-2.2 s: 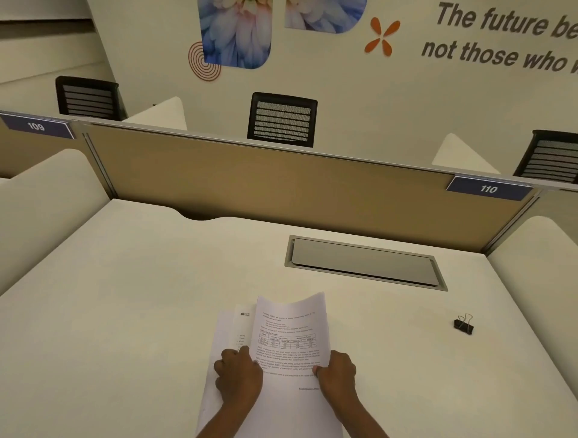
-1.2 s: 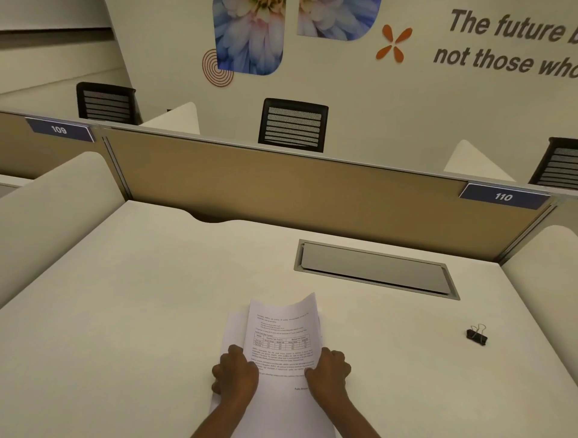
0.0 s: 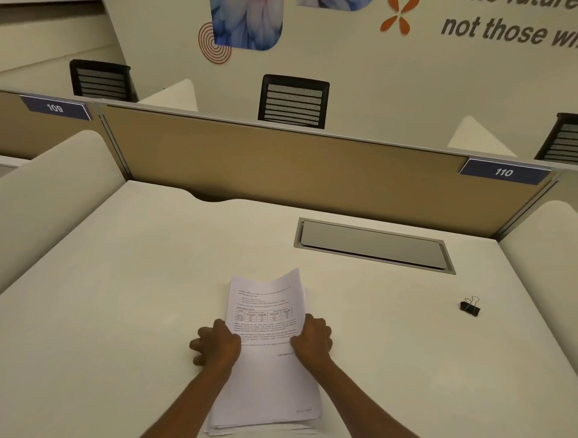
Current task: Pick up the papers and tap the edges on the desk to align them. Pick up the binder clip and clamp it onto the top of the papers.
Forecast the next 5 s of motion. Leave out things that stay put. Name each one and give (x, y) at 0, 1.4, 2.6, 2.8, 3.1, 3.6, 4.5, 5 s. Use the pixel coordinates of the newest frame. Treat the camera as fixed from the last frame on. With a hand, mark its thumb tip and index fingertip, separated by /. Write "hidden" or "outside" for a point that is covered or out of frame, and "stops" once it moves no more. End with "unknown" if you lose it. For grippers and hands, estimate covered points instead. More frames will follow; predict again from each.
stack of printed white papers: (266, 349) (294, 327) (369, 313) (368, 313) (368, 315) (382, 316) (370, 312) (367, 304)
left hand: (227, 336)/(227, 335) (274, 322)/(275, 298) (347, 253)/(337, 256) (345, 247)/(333, 256) (338, 244)/(336, 261) (336, 246)/(337, 264) (348, 307)/(337, 285) (346, 300)/(348, 290)
right hand: (300, 340)/(301, 331) (320, 319)/(317, 309) (388, 326)/(394, 310) (386, 329)/(392, 311) (387, 330)/(391, 313) (457, 278)/(428, 275) (421, 304)/(410, 289) (389, 314)/(397, 308)

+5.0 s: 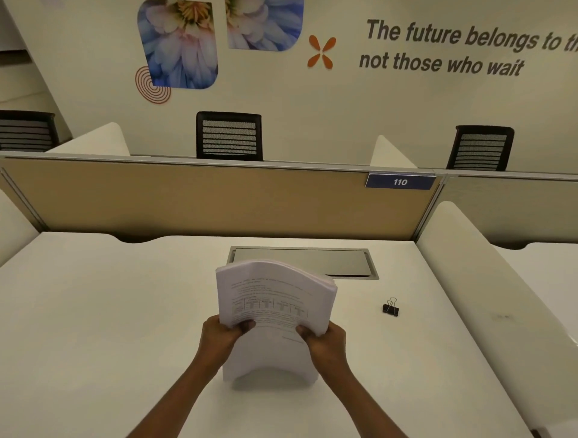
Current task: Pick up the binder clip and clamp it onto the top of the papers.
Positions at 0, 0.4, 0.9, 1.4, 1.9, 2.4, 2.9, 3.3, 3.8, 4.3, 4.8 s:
stack of printed white papers: (274, 325) (281, 335) (283, 342) (285, 341) (327, 329) (345, 340) (352, 334) (348, 323) (340, 318) (344, 315) (349, 325)
black binder clip: (390, 309) (390, 309) (390, 309) (390, 309) (390, 309) (390, 309) (390, 309) (390, 309) (390, 309) (388, 310) (411, 271)
left hand: (255, 325)/(253, 315) (264, 335)/(255, 323) (265, 339)/(258, 328) (270, 337)/(262, 331) (308, 326)/(300, 310) (329, 303)/(319, 285) (343, 298)/(330, 282) (341, 289)/(330, 278) (318, 287)/(316, 280) (327, 285)/(321, 278) (328, 289)/(328, 281)
right hand: (298, 331)/(300, 324) (305, 344)/(310, 335) (308, 353)/(313, 344) (315, 356)/(317, 344) (352, 337)/(359, 322) (368, 343)/(372, 325) (374, 343)/(377, 327) (369, 335)/(372, 319) (390, 291)/(393, 296) (393, 306)/(394, 310) (404, 275)/(406, 261)

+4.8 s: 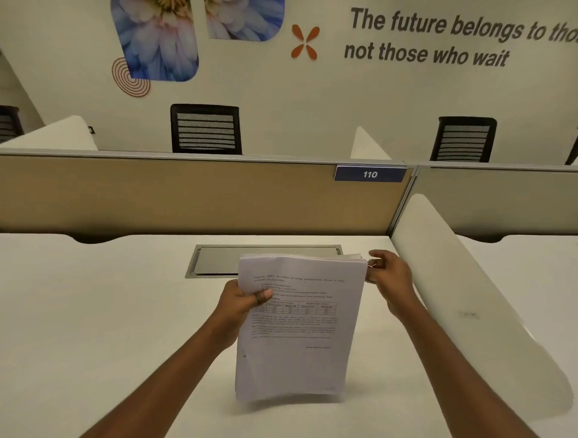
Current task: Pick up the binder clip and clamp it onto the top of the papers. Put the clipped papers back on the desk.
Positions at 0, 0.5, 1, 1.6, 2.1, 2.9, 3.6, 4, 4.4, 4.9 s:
stack of printed white papers: (296, 330) (286, 364) (248, 388) (213, 395) (210, 387) (206, 398) (205, 394) (253, 396) (338, 358) (384, 342)
black binder clip: (371, 268) (304, 238) (197, 271) (169, 283) (172, 284) (163, 296) (163, 274) (207, 270) (295, 260) (342, 277)
left hand: (274, 291)/(276, 282) (252, 310)/(256, 296) (218, 331)/(221, 311) (188, 337)/(199, 314) (190, 330)/(193, 318) (179, 336)/(191, 315) (175, 325)/(179, 313) (210, 338)/(227, 312) (304, 325)/(305, 312) (349, 326)/(346, 321)
right hand: (363, 273)/(367, 258) (302, 252)/(310, 201) (196, 276)/(203, 238) (194, 273)/(173, 267) (189, 267)/(170, 256) (176, 281)/(159, 271) (244, 324)/(330, 279) (301, 359)/(311, 337) (369, 333)/(373, 317) (401, 319)/(402, 313)

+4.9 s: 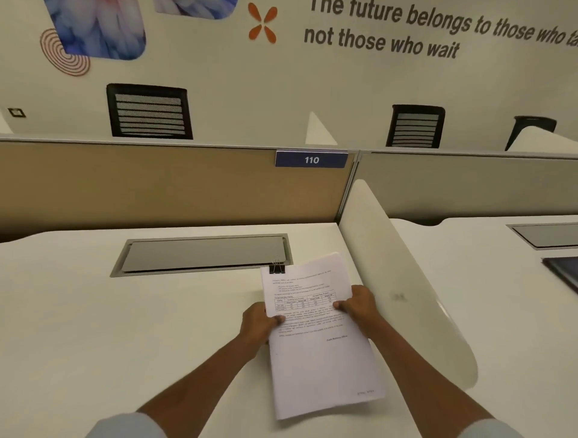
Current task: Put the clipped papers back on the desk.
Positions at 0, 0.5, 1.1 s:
black binder clip: (277, 268) (290, 274) (290, 274)
left hand: (284, 318)/(282, 313) (294, 320)/(281, 316) (291, 323)/(282, 294)
right hand: (335, 307)/(337, 301) (341, 311)/(346, 307) (343, 306)/(355, 296)

